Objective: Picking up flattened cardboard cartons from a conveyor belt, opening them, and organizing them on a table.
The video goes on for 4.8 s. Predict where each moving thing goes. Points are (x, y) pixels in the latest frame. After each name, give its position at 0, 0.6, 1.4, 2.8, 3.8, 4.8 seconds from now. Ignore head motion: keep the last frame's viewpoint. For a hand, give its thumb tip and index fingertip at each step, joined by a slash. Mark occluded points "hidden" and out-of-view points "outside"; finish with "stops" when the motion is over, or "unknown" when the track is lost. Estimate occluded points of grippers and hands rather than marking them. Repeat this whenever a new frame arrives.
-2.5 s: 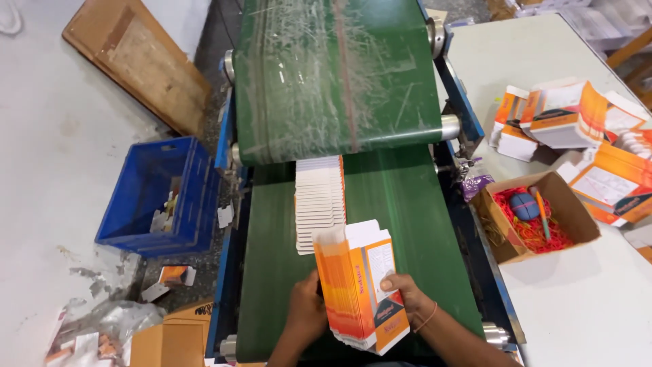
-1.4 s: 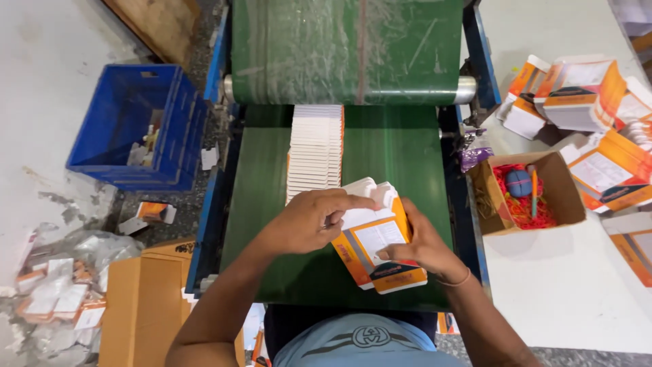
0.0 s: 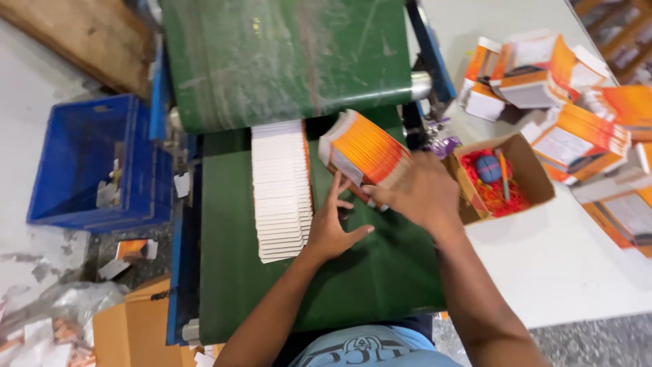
bundle of orange and white flattened cartons: (364, 156) (352, 157) (550, 237) (519, 244) (539, 240) (540, 234)
left hand: (373, 234)/(337, 172) (369, 237)/(348, 184) (378, 250)/(376, 211) (382, 260)/(383, 234) (383, 270)/(385, 244) (390, 285)/(392, 257)
right hand: (366, 189)/(407, 163) (356, 179)/(379, 144) (521, 261)/(575, 254) (520, 274)/(566, 244) (527, 254)/(562, 229) (492, 263)/(515, 235)

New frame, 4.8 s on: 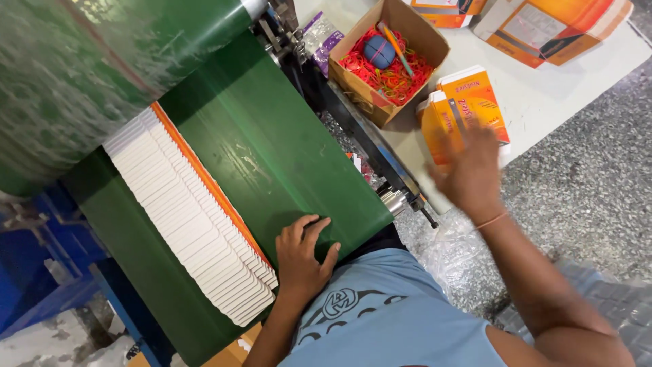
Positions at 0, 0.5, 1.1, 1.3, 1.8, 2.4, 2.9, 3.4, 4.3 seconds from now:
bundle of orange and white flattened cartons: (464, 114) (534, 62) hidden hidden hidden hidden hidden hidden hidden
bundle of orange and white flattened cartons: (191, 214) (191, 214) (148, 273) (156, 280) (133, 198) (120, 202) (121, 204) (123, 211) (139, 215)
left hand: (336, 247)/(326, 220) (339, 254)/(328, 226) (213, 322)/(175, 311) (231, 315)/(198, 300) (110, 189)/(100, 175) (135, 203)/(104, 184) (139, 208)/(105, 190) (141, 215)/(108, 196) (149, 218)/(103, 204)
right hand: (429, 165)/(440, 127) (476, 99)/(474, 74) (254, 319)/(223, 268) (236, 329)/(206, 275) (142, 216)/(109, 153) (155, 223)/(115, 165) (160, 227)/(118, 172) (164, 233)/(125, 181) (120, 215)/(86, 178)

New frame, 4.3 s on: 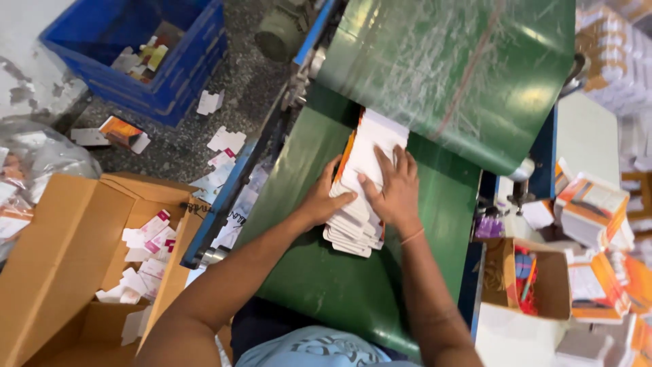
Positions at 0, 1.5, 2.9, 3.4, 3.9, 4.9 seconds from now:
bundle of orange and white flattened cartons: (362, 189) (440, 195) (454, 202) (431, 258) (428, 303) (492, 356)
left hand: (354, 193)/(339, 154) (411, 245)/(436, 189) (426, 262)/(437, 187) (428, 256)/(434, 243) (432, 283)/(434, 264) (525, 305)/(521, 299)
right hand: (361, 178)/(378, 149) (433, 235)/(484, 197) (449, 201)/(512, 182) (458, 272)/(472, 241) (464, 327)/(440, 298) outside/(501, 346)

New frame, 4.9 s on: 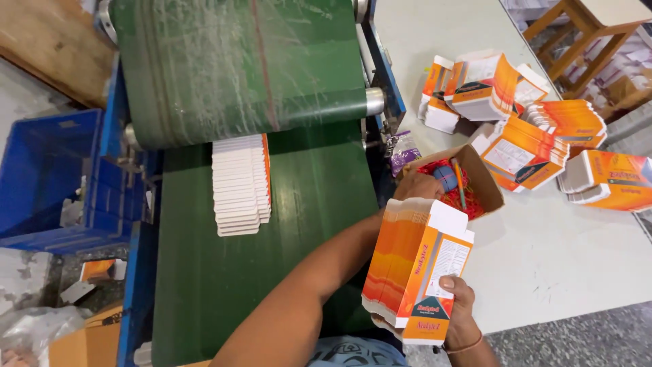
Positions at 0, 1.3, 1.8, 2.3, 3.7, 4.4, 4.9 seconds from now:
bundle of orange and white flattened cartons: (420, 270) (329, 299) (280, 282) (304, 217) (290, 185) (509, 239) (501, 261)
left hand: (436, 200)/(433, 196) (284, 255)/(306, 258) (260, 267)/(277, 250) (269, 291)/(263, 276) (315, 247)/(295, 208) (325, 256)/(319, 223) (327, 262)/(324, 236)
right hand: (445, 280)/(420, 257) (364, 296)/(323, 273) (321, 277)/(308, 232) (337, 216)/(328, 201) (306, 213)/(334, 173) (493, 260)/(561, 255) (480, 281)/(544, 271)

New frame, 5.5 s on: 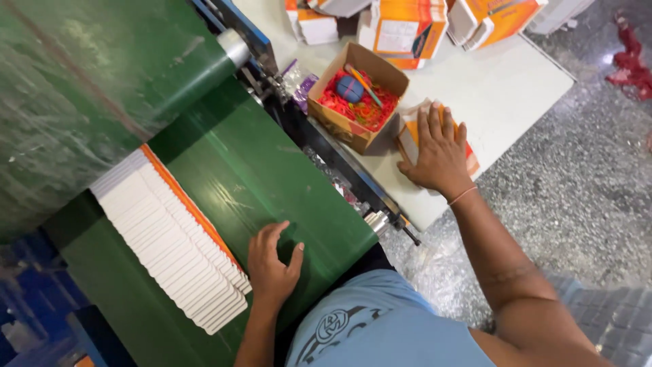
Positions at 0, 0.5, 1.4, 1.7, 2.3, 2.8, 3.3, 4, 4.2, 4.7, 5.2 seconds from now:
bundle of orange and white flattened cartons: (436, 143) (426, 132) (459, 94) (466, 114) hidden hidden hidden hidden hidden hidden hidden
bundle of orange and white flattened cartons: (171, 239) (171, 239) (171, 239) (171, 239) (189, 275) (187, 259) (168, 231) stops
left hand: (301, 243)/(287, 221) (305, 250)/(293, 228) (314, 257)/(300, 237) (303, 284)/(291, 266) (215, 351)/(167, 347) (175, 301)/(150, 285) (145, 259)/(102, 245) (131, 266)/(87, 252) (134, 267)/(87, 255) (139, 270)/(87, 257) (140, 273)/(85, 259)
right hand: (403, 164)/(429, 107) (424, 159)/(459, 113) (448, 122)/(469, 91) (381, 149)/(398, 127) (234, 308)/(227, 284) (196, 273)/(186, 226) (152, 239)/(138, 205) (153, 239)/(142, 208) (154, 240)/(142, 209) (154, 242)/(143, 214) (158, 243)/(148, 214)

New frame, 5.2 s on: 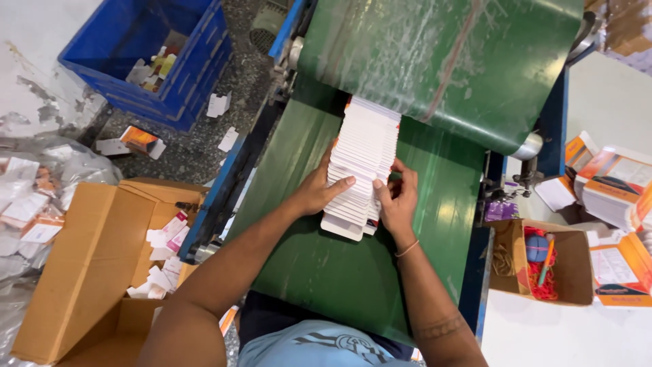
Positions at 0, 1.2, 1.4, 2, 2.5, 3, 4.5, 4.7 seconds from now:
bundle of orange and white flattened cartons: (361, 171) (341, 252) (403, 234) (441, 186) (442, 185) (444, 191) (425, 359) (436, 364)
left hand: (353, 180)/(337, 137) (321, 283)/(331, 221) (372, 283)/(407, 240) (436, 240)/(456, 171) (441, 256)/(439, 174) (430, 256)/(433, 175) (513, 269)/(514, 269) (514, 274)/(512, 272)
right hand: (376, 180)/(391, 162) (353, 279)/(380, 240) (391, 273)/(444, 228) (451, 240)/(484, 196) (454, 189)/(515, 173) (440, 195)/(492, 175) outside/(448, 352) outside/(462, 356)

